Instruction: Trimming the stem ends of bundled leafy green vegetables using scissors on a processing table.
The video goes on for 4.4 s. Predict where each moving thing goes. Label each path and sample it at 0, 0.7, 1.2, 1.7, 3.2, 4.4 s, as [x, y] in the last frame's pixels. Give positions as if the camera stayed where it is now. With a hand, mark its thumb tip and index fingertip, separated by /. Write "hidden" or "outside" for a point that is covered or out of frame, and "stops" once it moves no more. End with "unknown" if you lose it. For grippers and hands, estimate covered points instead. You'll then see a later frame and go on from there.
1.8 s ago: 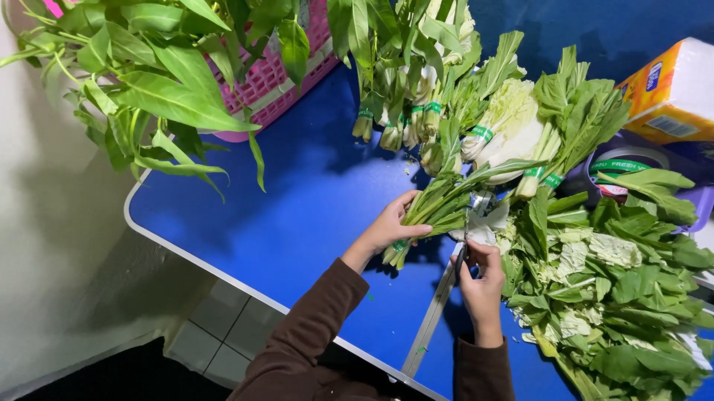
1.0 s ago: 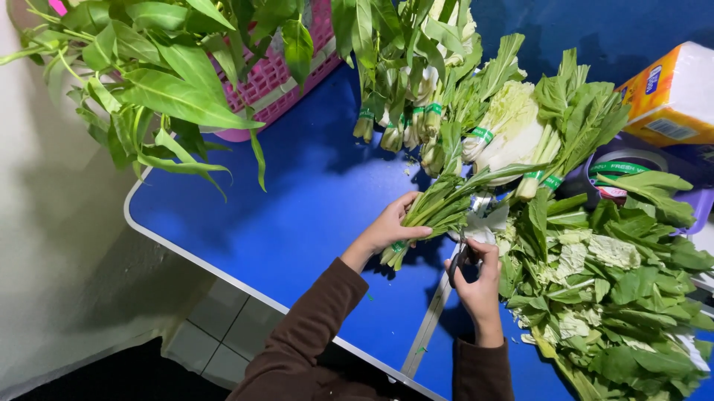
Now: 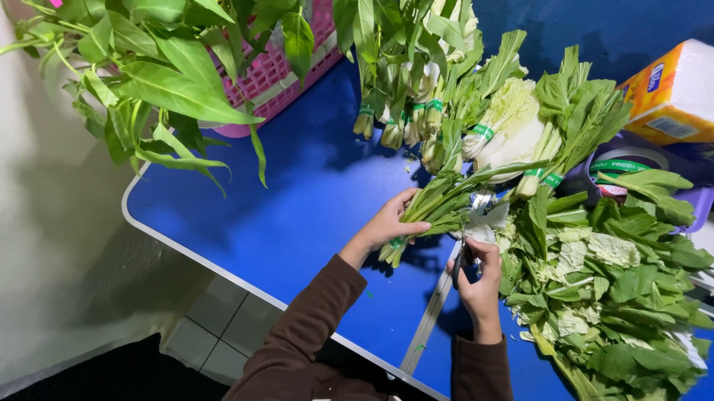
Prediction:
bundle of leafy greens with green tape: [432, 204] [429, 198] [427, 196] [423, 191] [419, 184] [420, 185]
black-handled scissors: [462, 252] [504, 247] [472, 240] [470, 247] [453, 234] [456, 238]
left hand: [431, 225]/[430, 192] [416, 219]/[415, 193] [426, 217]/[424, 187] [423, 213]/[420, 185] [418, 206]/[414, 181] [418, 208]/[414, 182]
right hand: [447, 262]/[469, 242] [495, 264]/[512, 231] [461, 257]/[496, 227] [457, 259]/[490, 233] [440, 260]/[460, 229] [450, 253]/[476, 229]

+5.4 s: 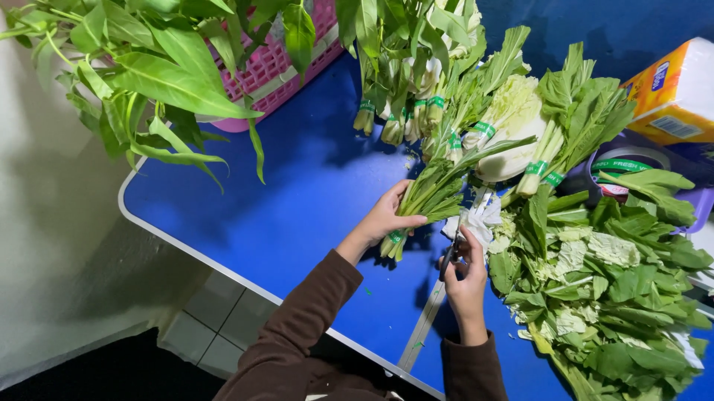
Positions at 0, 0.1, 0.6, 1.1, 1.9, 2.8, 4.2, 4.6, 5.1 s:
bundle of leafy greens with green tape: [428, 193] [429, 193] [430, 193] [430, 196] [439, 192] [441, 195] [439, 210] [439, 207] [439, 203]
black-handled scissors: [453, 245] [452, 246] [450, 252] [450, 253] [457, 251] [459, 248] [458, 248] [462, 248] [475, 251]
left hand: [429, 221]/[426, 185] [430, 221]/[427, 185] [429, 220]/[428, 187] [429, 220]/[428, 188] [424, 222]/[422, 188] [424, 224]/[426, 190] [421, 227]/[428, 200] stops
right hand: [440, 256]/[463, 228] [438, 256]/[454, 230] [438, 258]/[450, 237] [438, 261]/[447, 239] [444, 264]/[454, 238] [451, 254]/[462, 236] [449, 253]/[463, 236] [448, 256]/[461, 236] [461, 253]/[480, 235]

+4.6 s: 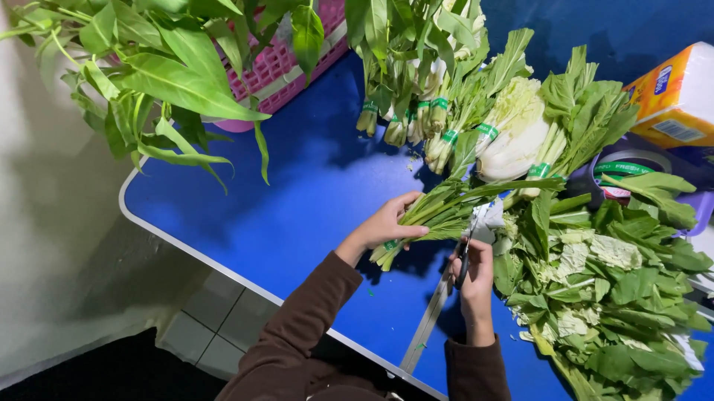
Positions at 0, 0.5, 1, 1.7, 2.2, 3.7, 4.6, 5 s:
bundle of leafy greens with green tape: [444, 209] [443, 206] [447, 195] [447, 170] [446, 199] [417, 203] [418, 206] [420, 208]
black-handled scissors: [466, 251] [480, 253] [487, 249] [501, 253] [496, 252] [492, 257] [486, 260] [485, 260]
left hand: [427, 231]/[432, 202] [422, 225]/[429, 200] [426, 222]/[434, 195] [416, 206]/[415, 180] [404, 199]/[418, 191] [371, 184]/[383, 184] [364, 187]/[383, 181] [378, 177]/[388, 182]
right hand: [453, 258]/[465, 239] [465, 256]/[484, 238] [477, 254]/[489, 234] [484, 256]/[505, 237] [480, 256]/[497, 244] [490, 275]/[476, 238] [489, 282]/[475, 260] [489, 282]/[476, 252]

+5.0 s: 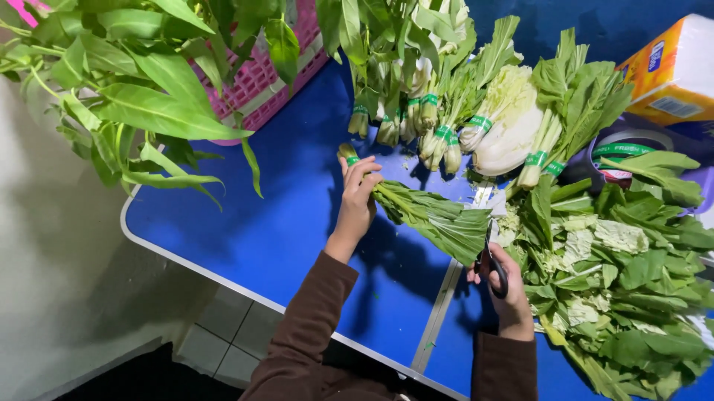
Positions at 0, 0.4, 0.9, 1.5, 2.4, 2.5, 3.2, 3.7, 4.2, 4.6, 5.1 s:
bundle of leafy greens with green tape: [416, 207] [415, 207] [416, 209] [415, 210] [414, 210] [414, 209] [413, 200] [410, 198] [409, 202] [409, 201] [423, 189]
black-handled scissors: [488, 254] [491, 250] [485, 259] [489, 259] [487, 261] [485, 259] [490, 251] [481, 254] [485, 254] [488, 249] [503, 241]
right hand: [492, 276]/[478, 246] [497, 271]/[484, 244] [485, 271]/[478, 253] [495, 275]/[479, 249] [494, 277]/[484, 251] [485, 273]/[481, 249] [499, 272]/[477, 247] [480, 265]/[477, 246] [490, 274]/[476, 254] [495, 266]/[480, 245] [499, 258]/[496, 231]

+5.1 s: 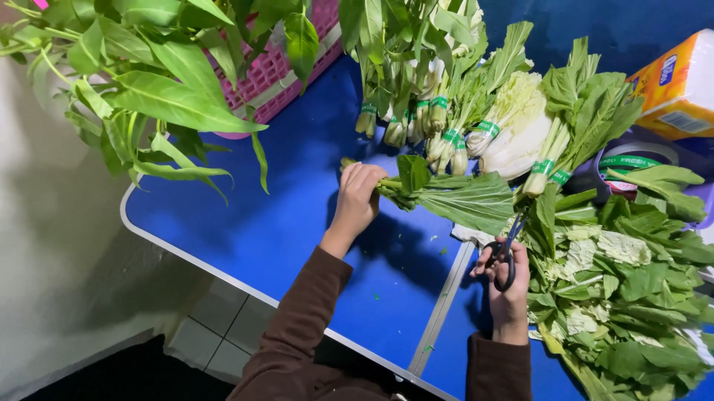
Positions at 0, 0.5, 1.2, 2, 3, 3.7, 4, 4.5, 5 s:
bundle of leafy greens with green tape: [430, 192] [406, 179] [410, 180] [412, 182] [408, 183] [408, 183] [411, 188] [410, 188] [414, 193]
black-handled scissors: [507, 247] [497, 251] [475, 250] [486, 247] [480, 251] [469, 251] stops
left hand: [376, 180]/[388, 179] [380, 181]/[400, 169] [386, 181]/[407, 171] [389, 184]/[412, 175] [388, 182]/[409, 174] [382, 184]/[409, 174] [394, 185]/[415, 179] [398, 187]/[417, 180] [406, 190]/[422, 185]
right hand: [502, 264]/[500, 237] [498, 275]/[490, 242] [461, 265]/[465, 241] [478, 253]/[481, 236] [482, 264]/[471, 243] [469, 273]/[458, 247] [462, 267]/[460, 248] [454, 259]/[459, 243] [458, 259]/[465, 241]

